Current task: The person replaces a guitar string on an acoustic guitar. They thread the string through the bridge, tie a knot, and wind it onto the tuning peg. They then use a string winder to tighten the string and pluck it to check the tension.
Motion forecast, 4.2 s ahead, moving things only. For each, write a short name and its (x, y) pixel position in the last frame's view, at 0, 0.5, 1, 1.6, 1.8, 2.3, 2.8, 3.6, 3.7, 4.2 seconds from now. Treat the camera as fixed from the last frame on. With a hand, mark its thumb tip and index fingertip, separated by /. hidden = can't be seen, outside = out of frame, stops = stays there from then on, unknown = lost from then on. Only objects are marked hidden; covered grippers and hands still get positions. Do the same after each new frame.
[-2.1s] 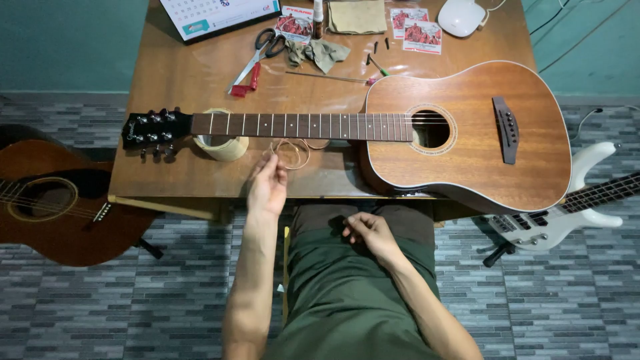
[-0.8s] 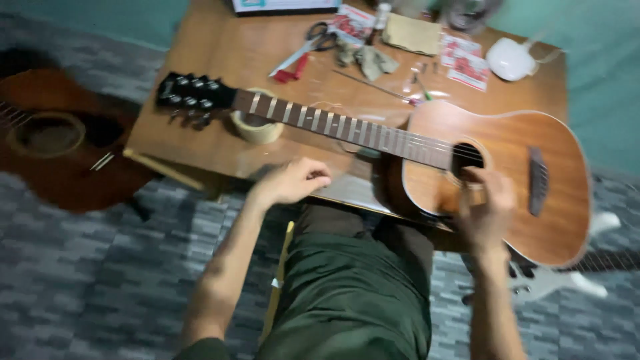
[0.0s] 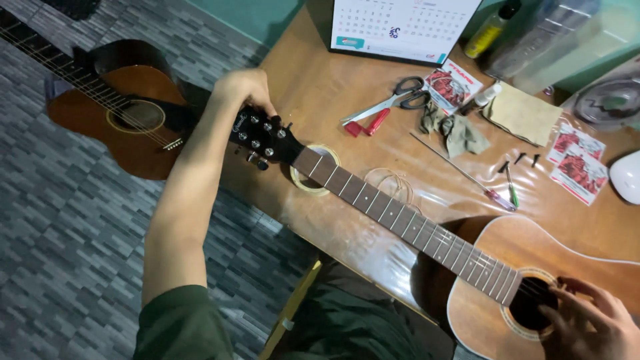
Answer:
thin guitar string: (410, 220) (407, 220) (412, 217) (411, 217) (410, 216) (401, 212) (391, 216) (388, 211) (391, 209) (405, 211)
left hand: (276, 119)/(256, 107) (268, 115)/(265, 112) (269, 114)/(269, 114) (270, 106)/(265, 106) (272, 115)/(255, 108) (264, 113)/(255, 109) (258, 103)/(256, 117) (264, 112)/(255, 102) (266, 111)/(255, 105) (264, 104)/(273, 111)
right hand: (541, 313)/(562, 283) (554, 301)/(551, 296) (546, 304)/(550, 298) (542, 301)/(552, 296) (554, 294)/(551, 292) (544, 299)/(548, 293) (557, 297)/(554, 287) (501, 300)/(531, 266) (502, 301)/(532, 267) (499, 308)/(527, 274)

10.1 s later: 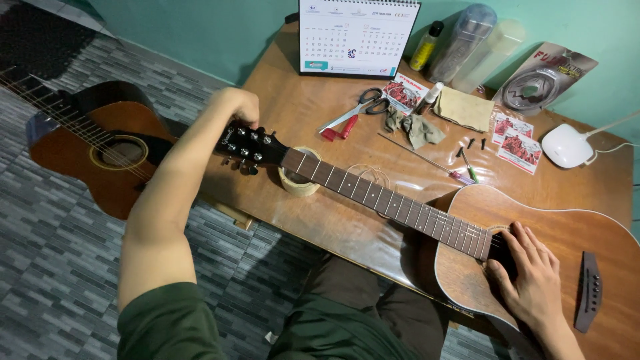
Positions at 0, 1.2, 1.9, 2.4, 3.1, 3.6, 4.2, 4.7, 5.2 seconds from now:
thin guitar string: (390, 199) (391, 199) (391, 203) (392, 203) (393, 205) (393, 204) (420, 222) (529, 323) (436, 346)
left hand: (255, 129)/(253, 119) (253, 127)/(250, 121) (248, 125)/(258, 128) (252, 121)/(256, 129) (249, 133)/(257, 125) (236, 128)/(238, 130) (329, 191)/(336, 165) (376, 295)/(379, 299) (418, 351)/(430, 356)
right hand: (492, 263)/(502, 231) (492, 263)/(502, 231) (502, 263)/(510, 254) (504, 259)/(511, 257) (506, 258)/(512, 259) (504, 258)/(511, 259) (523, 271)/(520, 287) (544, 328)/(546, 327) outside/(448, 318)

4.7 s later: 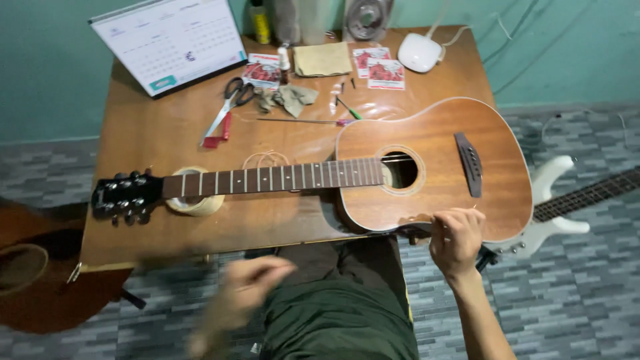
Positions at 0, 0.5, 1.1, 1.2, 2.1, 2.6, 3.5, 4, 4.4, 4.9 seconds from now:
thin guitar string: (425, 220) (352, 285) (358, 270) (358, 261) (356, 253) (356, 264) (356, 252) (354, 244) (352, 242) (358, 259)
left hand: (286, 271)/(295, 272) (344, 296)/(354, 294) (355, 273)/(353, 275) (353, 264)/(355, 260) (347, 257)/(348, 260) (343, 259)/(347, 262) (342, 250)/(347, 249) (345, 246)/(348, 240) (345, 241)/(346, 236) (349, 261)/(353, 255)
right hand: (436, 218)/(437, 217) (350, 301)/(349, 257) (365, 276)/(355, 275) (367, 266)/(362, 264) (365, 259)/(361, 250) (366, 269)/(371, 264) (364, 248)/(371, 261) (360, 247)/(361, 245) (358, 245)/(360, 249) (364, 260)/(366, 261)

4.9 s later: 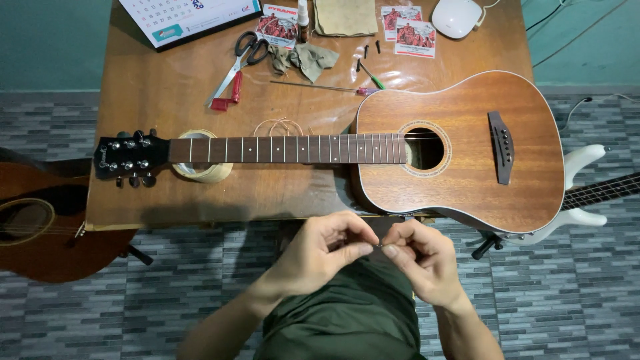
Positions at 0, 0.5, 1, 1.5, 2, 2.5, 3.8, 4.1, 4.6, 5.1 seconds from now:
thin guitar string: (380, 246) (386, 243) (377, 246) (374, 250) (369, 253) (377, 255) (386, 247) (385, 251) (381, 247) (385, 256)
left hand: (372, 249)/(376, 242) (375, 244)/(378, 240) (364, 258)/(368, 233) (371, 249)/(368, 246) (362, 257)/(353, 263) (370, 250)/(371, 248) (380, 251)/(380, 250) (377, 250)/(372, 247) (378, 245)/(375, 231) (383, 257)/(379, 255)
right hand: (387, 247)/(388, 248) (392, 247)/(393, 245) (388, 242)/(389, 245) (381, 253)/(379, 253) (368, 251)/(370, 263) (387, 258)/(386, 255) (392, 251)/(386, 255) (390, 254)/(381, 255) (390, 254)/(387, 255) (391, 256)/(390, 267)

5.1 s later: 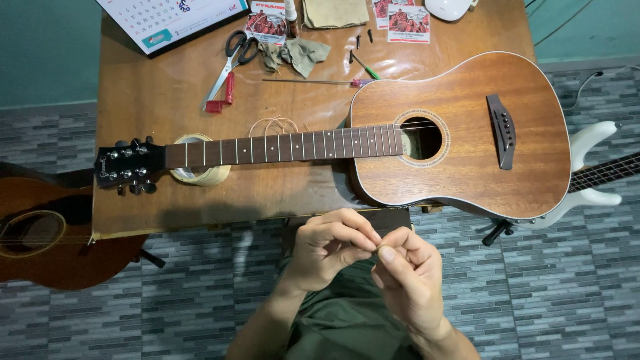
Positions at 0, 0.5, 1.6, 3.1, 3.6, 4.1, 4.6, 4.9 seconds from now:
left hand: (375, 251)/(371, 250) (371, 259)/(370, 251) (373, 255)/(372, 253) (373, 248)/(376, 248) (371, 248)/(377, 253) (379, 256)/(381, 261) (382, 257)/(375, 250) (369, 240)/(366, 236)
right hand: (385, 250)/(385, 260) (385, 256)/(388, 254) (387, 259)/(390, 255) (388, 248)/(388, 260) (386, 250)/(387, 262) (392, 261)/(391, 264) (402, 261)/(393, 255) (395, 245)/(394, 242)

